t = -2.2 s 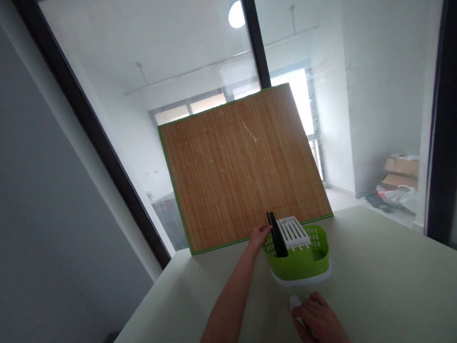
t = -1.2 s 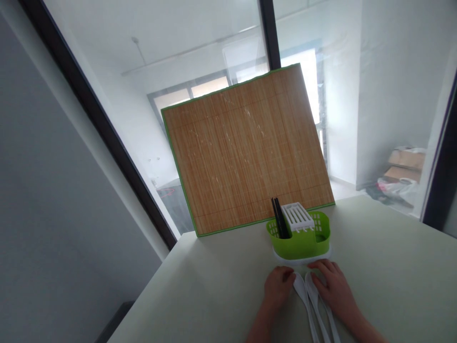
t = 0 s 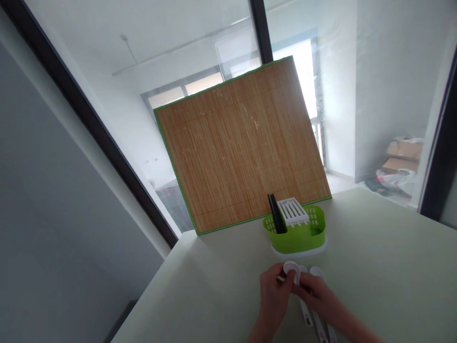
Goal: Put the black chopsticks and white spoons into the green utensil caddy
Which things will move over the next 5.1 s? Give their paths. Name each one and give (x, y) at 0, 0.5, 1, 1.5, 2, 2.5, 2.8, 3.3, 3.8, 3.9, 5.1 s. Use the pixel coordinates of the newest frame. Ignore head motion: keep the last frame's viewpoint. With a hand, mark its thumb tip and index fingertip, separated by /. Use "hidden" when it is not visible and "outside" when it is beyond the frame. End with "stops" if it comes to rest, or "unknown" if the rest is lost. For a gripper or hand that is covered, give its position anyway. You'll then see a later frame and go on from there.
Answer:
white plastic spoon: (298, 286) (261, 203) (269, 216) (270, 221) stops
white plastic spoon: (314, 314) (314, 314) (314, 314) (314, 314) (314, 314) (314, 314) (302, 288) (304, 287) (263, 210) (264, 210) (269, 219)
left hand: (291, 272)/(295, 273) (256, 196)/(257, 197) (266, 210)/(265, 211) (268, 215)/(267, 216) (261, 243)/(258, 236) (279, 273)/(279, 266) (295, 282)/(294, 276) (298, 273)/(299, 278) (254, 204)/(253, 203) (257, 204)/(256, 204) (300, 266)/(298, 268)
right hand: (292, 287)/(298, 298) (291, 298)/(295, 306) (287, 298)/(295, 305) (289, 299)/(296, 306) (303, 268)/(306, 272) (305, 266)/(306, 267) (308, 270)/(304, 266) (309, 278)/(303, 269) (310, 273)/(306, 269) (310, 271)/(307, 268) (316, 256)/(313, 255)

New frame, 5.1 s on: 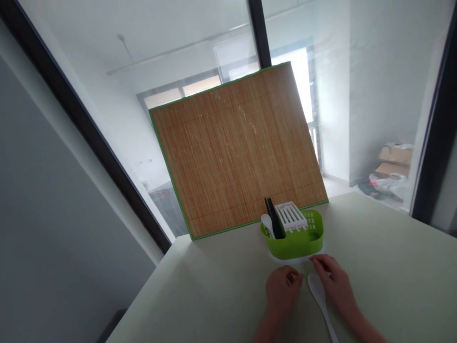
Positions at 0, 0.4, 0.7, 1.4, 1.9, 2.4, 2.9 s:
white plastic spoon: (321, 302) (317, 298) (292, 267) (280, 280) (250, 230) (266, 223) (267, 223)
left hand: (299, 273)/(297, 275) (308, 275)/(307, 281) (286, 263)/(286, 262) (281, 271)/(282, 273) (248, 227)/(248, 228) (262, 218)/(262, 222) (264, 224)/(260, 214)
right hand: (315, 262)/(312, 261) (315, 264)/(311, 260) (299, 281)/(295, 270) (288, 293)/(294, 302) (289, 293)/(286, 290) (290, 298)/(288, 301) (290, 298)/(288, 300)

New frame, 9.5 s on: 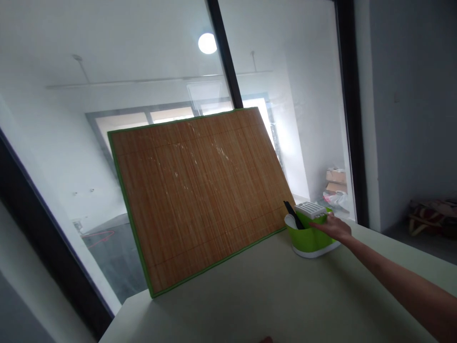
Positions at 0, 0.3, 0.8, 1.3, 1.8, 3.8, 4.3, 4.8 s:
green utensil caddy: (313, 234) (297, 262) (287, 282) (287, 284) (294, 286) stops
bunch of white plastic spoons: (291, 222) (291, 222) (291, 222) (291, 222) (251, 271) hidden outside outside
right hand: (311, 224)/(320, 220) (296, 248)/(313, 242) (286, 279)/(305, 270) (306, 296)/(309, 271) (309, 336)/(304, 334) outside outside outside

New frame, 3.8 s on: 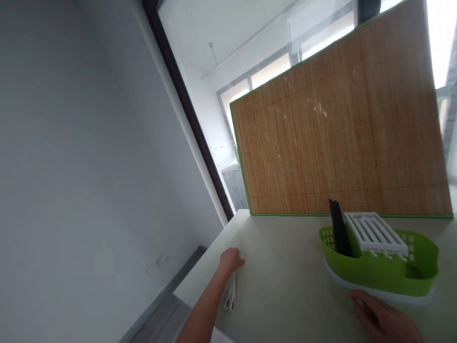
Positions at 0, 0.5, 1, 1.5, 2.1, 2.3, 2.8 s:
bunch of black chopsticks: (340, 230) (340, 230) (340, 230) (343, 228) (334, 221) (307, 199) (228, 258)
bunch of white plastic spoons: hidden (243, 285) (250, 265) stops

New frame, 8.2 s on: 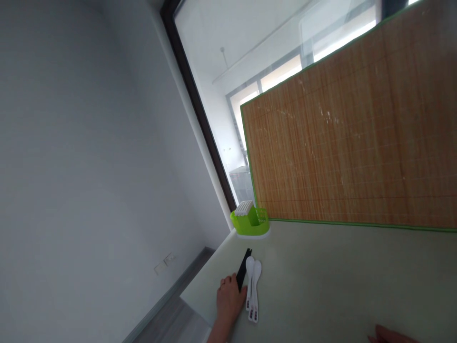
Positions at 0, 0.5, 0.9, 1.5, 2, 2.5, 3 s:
bunch of black chopsticks: (241, 275) (231, 273) (250, 264) (358, 316) (356, 328) stops
bunch of white plastic spoons: (253, 286) (253, 286) (253, 286) (253, 286) (253, 286) (253, 286) (255, 276)
left hand: (241, 288)/(235, 277) (228, 279)/(230, 276) (252, 268)/(253, 263) (345, 330)/(345, 310) (343, 338)/(318, 297) (264, 299)/(252, 280) (245, 289)/(247, 288)

